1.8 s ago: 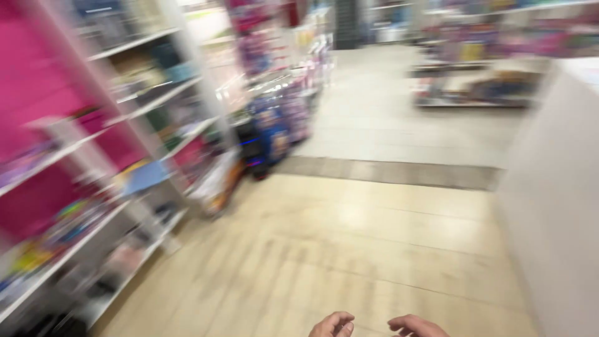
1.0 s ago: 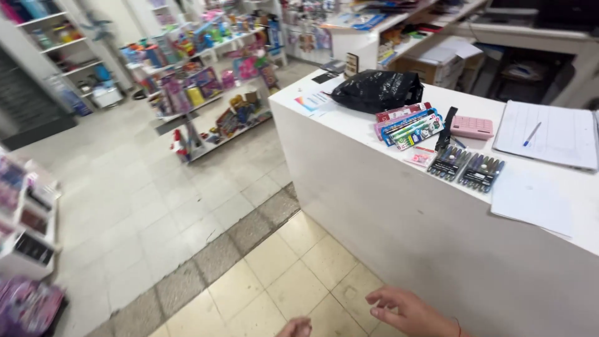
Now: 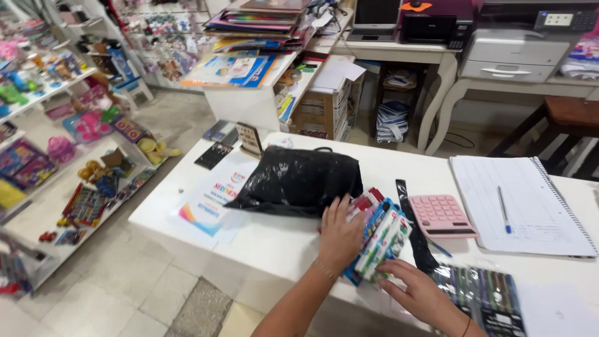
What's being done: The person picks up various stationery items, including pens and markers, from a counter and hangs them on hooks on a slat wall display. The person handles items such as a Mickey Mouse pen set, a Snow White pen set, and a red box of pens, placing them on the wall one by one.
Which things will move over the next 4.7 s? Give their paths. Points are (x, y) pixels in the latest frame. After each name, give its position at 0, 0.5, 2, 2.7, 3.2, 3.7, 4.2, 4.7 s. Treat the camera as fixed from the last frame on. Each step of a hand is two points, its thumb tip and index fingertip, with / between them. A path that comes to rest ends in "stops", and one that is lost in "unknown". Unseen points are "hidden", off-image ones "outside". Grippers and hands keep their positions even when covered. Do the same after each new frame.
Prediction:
white slatwall hook: hidden hidden (376, 276) outside hidden hidden hidden hidden
left hand: (365, 222)/(363, 213) (300, 189)/(292, 174) (366, 283)/(376, 272) outside unknown
right hand: (381, 282)/(374, 272) (338, 194)/(335, 189) (381, 299)/(386, 293) outside unknown

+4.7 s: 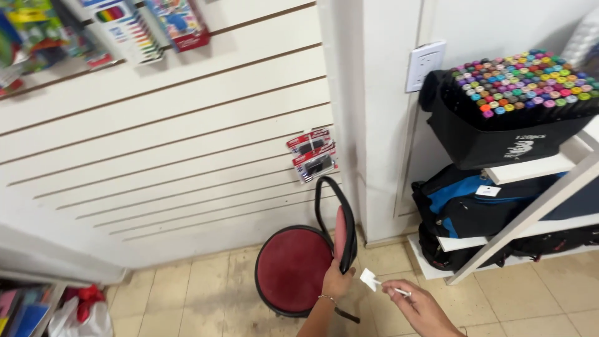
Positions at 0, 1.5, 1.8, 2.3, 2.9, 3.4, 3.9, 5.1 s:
white slatwall hook: (382, 285) outside (414, 288) (315, 181) (294, 65) (292, 50) (296, 59) hidden
red chair with black frame: (304, 265) outside hidden hidden hidden hidden hidden hidden
left hand: (354, 270)/(344, 259) outside (379, 259)/(401, 254) (299, 178)/(301, 166) (276, 107)/(279, 100) (276, 98)/(283, 97) (277, 101)/(283, 100) (243, 161)/(245, 158)
right hand: (391, 292)/(381, 289) outside (416, 299)/(411, 287) (316, 188)/(313, 181) (292, 70)/(292, 68) (290, 51)/(293, 52) (294, 63)/(292, 57) (259, 160)/(256, 164)

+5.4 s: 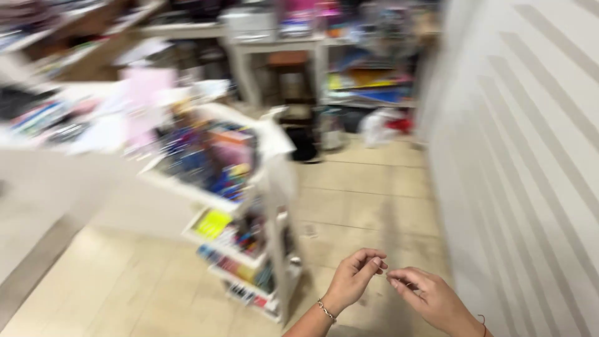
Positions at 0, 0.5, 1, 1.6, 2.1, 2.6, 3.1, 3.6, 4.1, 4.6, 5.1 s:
blue Mickey Mouse stationery set: hidden hidden (29, 115) (29, 115) (29, 115) (29, 115) (29, 115) (23, 110) (7, 102) (1, 102) (14, 104)
pink Snow White stationery set: hidden hidden hidden hidden (38, 122) (38, 122) (34, 117) (26, 104) (2, 94) outside outside
white and green pencil boxes: hidden (36, 120) (36, 120) (36, 120) (36, 120) (36, 120) (36, 113) (31, 111) (26, 107) (36, 109) (34, 101)
left hand: (377, 261)/(383, 258) (141, 304)/(150, 296) (23, 317)/(36, 310) outside outside outside (5, 121)/(11, 119) (2, 112)/(8, 108) outside outside outside
right hand: (395, 285)/(388, 279) (159, 311)/(156, 309) (41, 310)/(41, 313) outside outside outside (9, 126)/(11, 123) (7, 120)/(12, 120) (3, 119)/(14, 113) (26, 125)/(25, 115) (26, 115)/(25, 110)

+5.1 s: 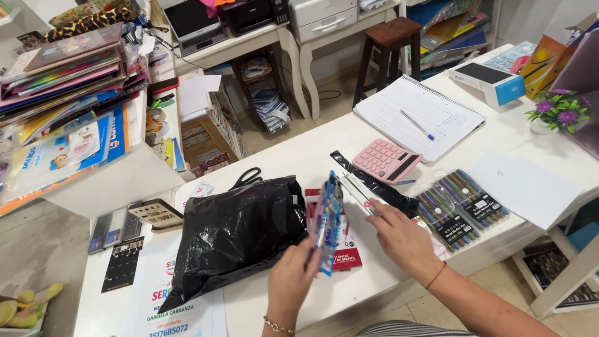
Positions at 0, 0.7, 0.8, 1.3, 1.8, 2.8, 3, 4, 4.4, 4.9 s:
blue Mickey Mouse stationery set: (328, 223) (349, 237) (349, 237) (349, 237) (349, 229) (365, 200) (384, 212) outside outside outside
pink Snow White stationery set: (319, 217) (334, 219) (334, 219) (334, 219) (334, 219) (334, 219) (334, 219) hidden hidden hidden
white and green pencil boxes: (363, 197) (365, 213) (370, 216) (373, 204) (383, 194) (388, 193) (388, 193) hidden hidden hidden
left hand: (321, 256)/(313, 240) (355, 194)/(348, 189) (356, 193)/(353, 186) (313, 179)/(345, 176) (352, 203)/(321, 189) (349, 203)/(353, 198) (369, 216)/(375, 214) outside outside outside
right hand: (382, 228)/(369, 220) (368, 246)/(369, 212) (376, 237)/(375, 204) (393, 226)/(382, 195) (393, 204)/(388, 180) (372, 212)/(366, 207) (395, 225)/(381, 219) outside outside outside

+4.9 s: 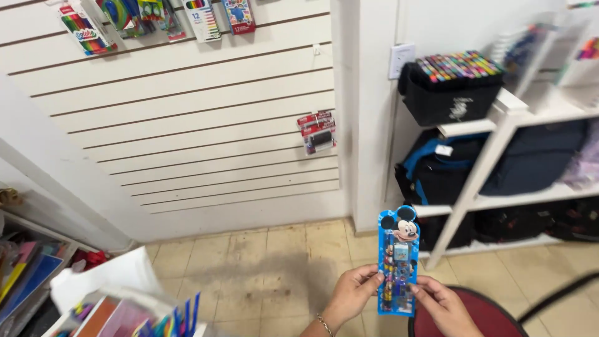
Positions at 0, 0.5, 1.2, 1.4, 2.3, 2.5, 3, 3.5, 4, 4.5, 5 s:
blue Mickey Mouse stationery set: (398, 262) (347, 156) (330, 90) (330, 91) (324, 83) (323, 82) (322, 76) (319, 84) stops
left hand: (383, 275)/(390, 269) (336, 155)/(339, 152) (315, 76)/(319, 79) (315, 76)/(320, 77) (313, 71)/(314, 73) (311, 73)/(312, 73) (308, 79)/(310, 80) (305, 83)/(307, 84) (264, 133)/(264, 133) (277, 268)/(273, 269) outside
right hand: (413, 288)/(405, 280) (354, 151)/(351, 149) (332, 81)/(332, 82) (334, 83)/(333, 82) (326, 74)/(328, 74) (326, 73)/(329, 71) (325, 70)/(325, 67) (318, 78)/(317, 76) (267, 126)/(265, 127) (276, 259)/(274, 263) outside

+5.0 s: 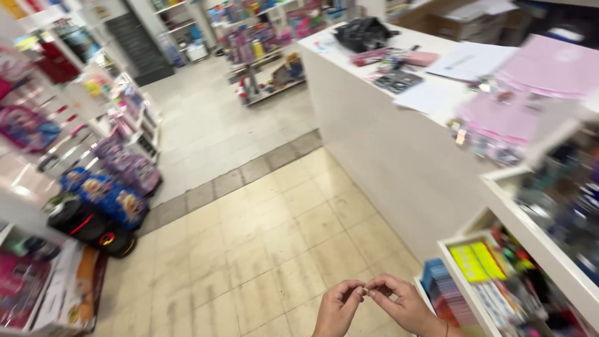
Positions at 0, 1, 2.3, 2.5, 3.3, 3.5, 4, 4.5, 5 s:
pink Snow White stationery set: (372, 55) (372, 55) (376, 56) (379, 55) (376, 112) (352, 154) (366, 245) outside outside
left hand: (362, 289)/(367, 287) (287, 127)/(290, 128) (355, 46)/(366, 49) (356, 49)/(366, 51) (350, 101)/(355, 106) (331, 130)/(336, 138) (361, 202)/(361, 211) outside outside
right hand: (372, 291)/(368, 290) (306, 132)/(304, 131) (369, 54)/(375, 55) (367, 49)/(376, 49) (352, 105)/(358, 106) (332, 149)/(339, 152) (344, 238)/(354, 244) outside outside

